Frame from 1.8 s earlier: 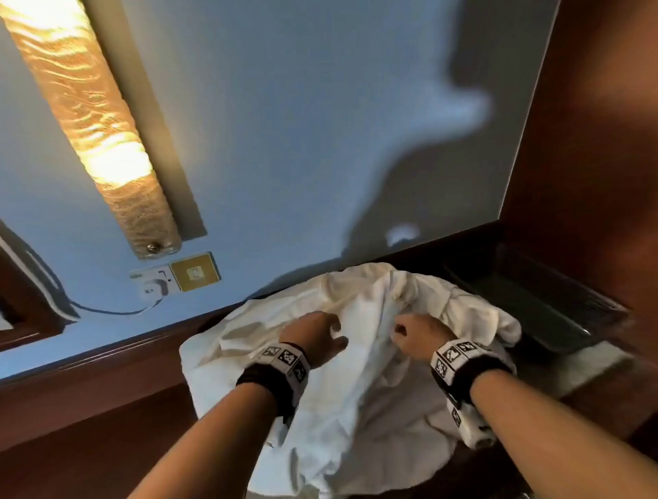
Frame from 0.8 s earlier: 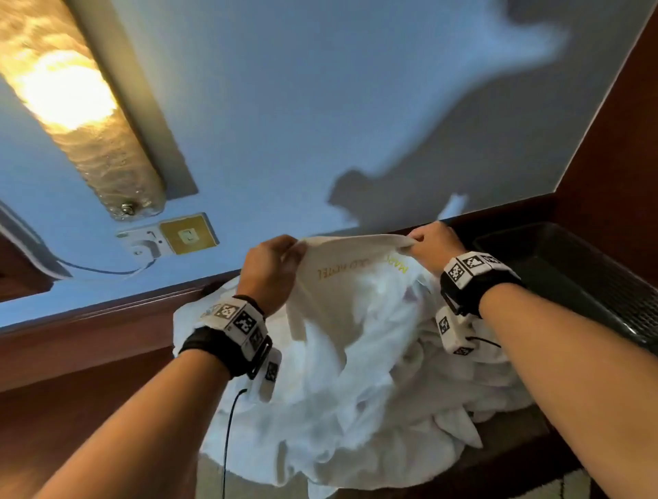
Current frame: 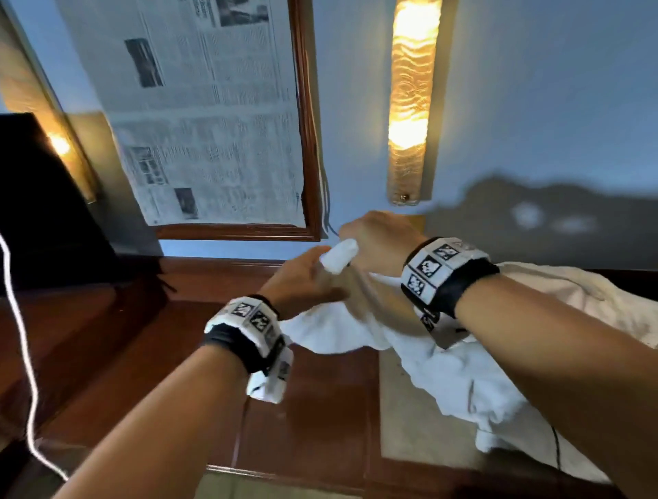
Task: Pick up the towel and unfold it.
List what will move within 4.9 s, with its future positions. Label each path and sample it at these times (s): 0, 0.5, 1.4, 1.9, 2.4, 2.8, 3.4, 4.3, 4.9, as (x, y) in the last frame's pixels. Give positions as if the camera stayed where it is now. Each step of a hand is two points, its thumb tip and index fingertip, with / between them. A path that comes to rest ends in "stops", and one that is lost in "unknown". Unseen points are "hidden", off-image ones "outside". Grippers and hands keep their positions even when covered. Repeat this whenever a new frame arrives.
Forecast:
white hotel towel with gold lettering: (375, 319) (374, 312) (357, 283) (296, 288) (286, 306) (286, 325) (375, 328) (214, 424) outside
left hand: (348, 292)/(336, 262) (321, 269)/(315, 277) (287, 176)/(278, 198) (288, 196)/(296, 214) (243, 200)/(249, 224) (292, 215)/(314, 224) (334, 198)/(327, 227) (142, 233)/(131, 269) outside
right hand: (352, 252)/(361, 254) (403, 243)/(415, 239) (419, 244)/(438, 252) (310, 199)/(309, 208) (399, 293)/(396, 310) (323, 214)/(345, 236) (472, 334)/(474, 344) (247, 322)/(257, 331) (148, 425)/(129, 425)

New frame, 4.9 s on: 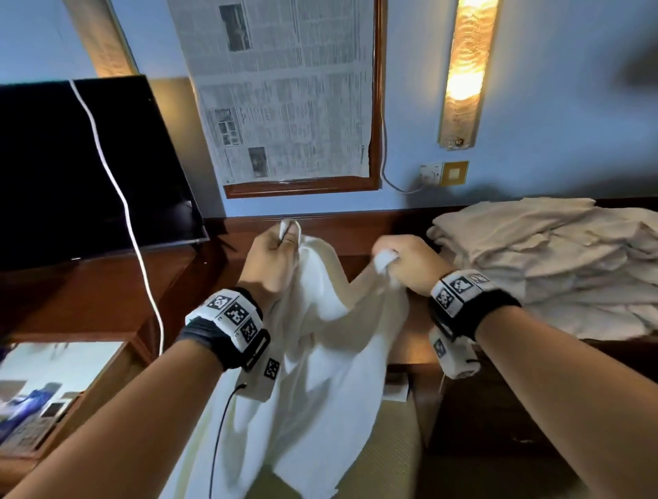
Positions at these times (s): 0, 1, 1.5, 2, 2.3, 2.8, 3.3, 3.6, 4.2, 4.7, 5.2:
white hotel towel with gold lettering: (319, 370) (352, 345) (307, 320) (304, 331) (331, 335) (362, 304) (324, 308) (341, 307) (332, 296) (332, 299) (319, 304)
left hand: (295, 221)/(295, 249) (324, 204)/(336, 200) (289, 174)/(301, 170) (296, 192)/(298, 201) (334, 212)/(335, 231) (333, 187)/(333, 203) (251, 188)/(249, 203) (332, 217)/(332, 229) (325, 198)/(335, 203) (332, 196)/(324, 214) (257, 193)/(272, 185)
right hand: (384, 265)/(372, 266) (360, 181)/(346, 177) (296, 155)/(290, 147) (296, 178)/(292, 186) (325, 194)/(332, 195) (395, 287)/(406, 298) (469, 345)/(466, 349) (350, 266)/(354, 272) (336, 211)/(336, 208) (349, 276)/(350, 279) (455, 379)/(450, 386)

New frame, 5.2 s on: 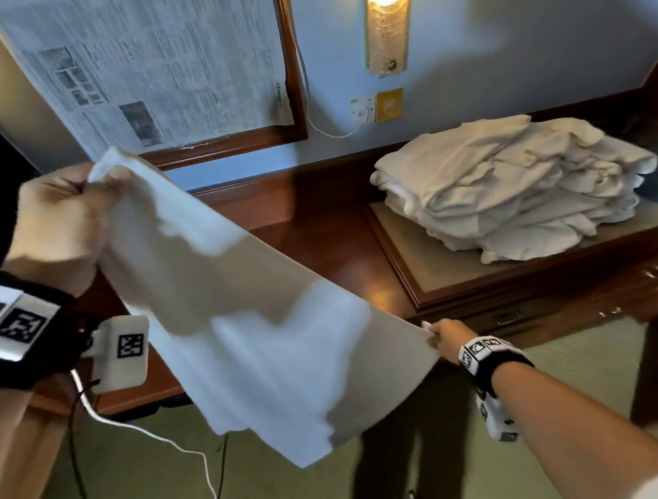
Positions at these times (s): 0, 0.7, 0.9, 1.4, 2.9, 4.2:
white hotel towel with gold lettering: (267, 314) (333, 316) (342, 314) (371, 269) (285, 322) (270, 379)
left hand: (126, 186)/(139, 173) (309, 193)/(316, 205) (298, 190)/(306, 197) (328, 270)/(323, 293) (152, 349)/(155, 333) (70, 376)/(90, 374)
right hand: (431, 340)/(427, 348) (315, 203)/(308, 199) (307, 192)/(308, 201) (348, 91)/(344, 101) (347, 205)/(346, 199) (436, 294)/(432, 281)

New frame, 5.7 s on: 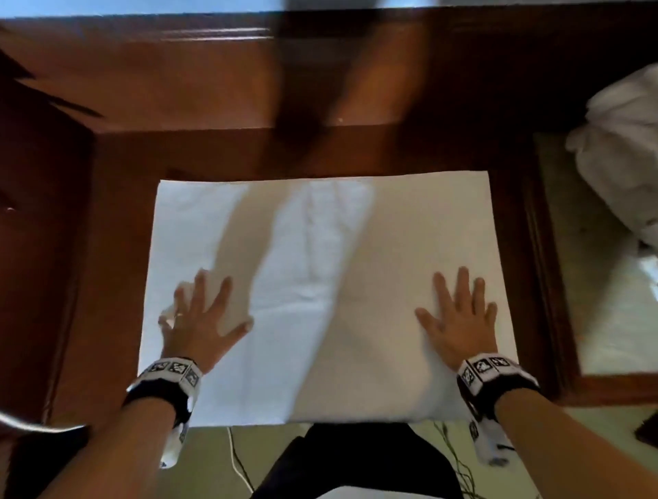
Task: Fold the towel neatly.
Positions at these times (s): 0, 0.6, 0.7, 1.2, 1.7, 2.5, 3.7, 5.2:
white hotel towel with gold lettering: (324, 303) (322, 276) (321, 275) (320, 270) (316, 267) (311, 275) (316, 322) (315, 273)
left hand: (251, 323)/(228, 280) (255, 323)/(233, 283) (249, 308)/(228, 273) (253, 338)/(232, 295) (261, 339)/(239, 295) (235, 411)/(211, 360) (148, 390)/(147, 402) (282, 358)/(269, 317)
right hand: (421, 308)/(440, 275) (414, 315)/(429, 281) (415, 312)/(430, 277) (413, 328)/(424, 290) (404, 324)/(419, 286) (425, 402)/(447, 356) (494, 372)/(480, 365) (321, 358)/(321, 317)

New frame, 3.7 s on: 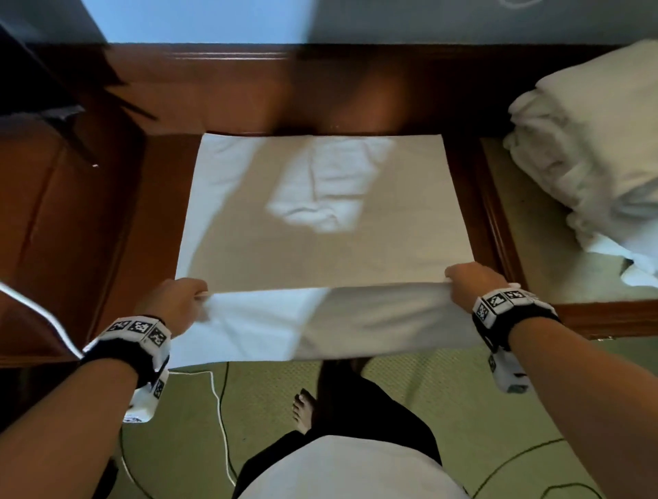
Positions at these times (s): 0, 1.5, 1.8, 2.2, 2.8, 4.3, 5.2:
white hotel towel with gold lettering: (324, 247) (319, 231) (320, 228) (329, 228) (327, 237) (330, 220) (329, 276)
left hand: (187, 304)/(188, 309) (293, 297)/(281, 270) (299, 291)/(282, 263) (287, 287)/(285, 257) (274, 284)/(264, 264) (255, 138)/(251, 139) (254, 341)/(257, 306)
right hand: (461, 285)/(452, 286) (326, 296)/(325, 266) (431, 248)/(445, 228) (365, 279)/(370, 250) (379, 289)/(385, 261) (411, 141)/(414, 139) (453, 323)/(439, 294)

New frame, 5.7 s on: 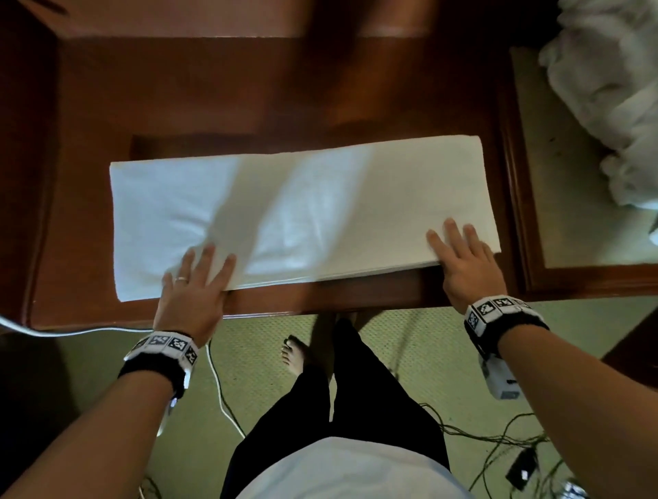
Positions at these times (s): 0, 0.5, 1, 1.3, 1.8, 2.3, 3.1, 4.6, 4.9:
white hotel towel with gold lettering: (303, 216) (305, 216) (300, 220) (296, 221) (293, 223) (289, 221) (384, 155) (384, 180) (381, 186)
left hand: (221, 297)/(231, 261) (142, 308)/(171, 258) (250, 265)/(249, 228) (168, 238)/(143, 214) (282, 243)/(264, 210) (278, 232)/(255, 202) (275, 199)/(273, 179) (346, 225)/(341, 207) (342, 216)/(347, 175)
right hand: (458, 276)/(434, 233) (405, 275)/(385, 254) (329, 264)/(323, 229) (311, 252)/(316, 232) (436, 225)/(455, 197) (448, 220)/(458, 220) (411, 135)/(422, 106) (402, 237)/(411, 237) (387, 225)/(409, 197)

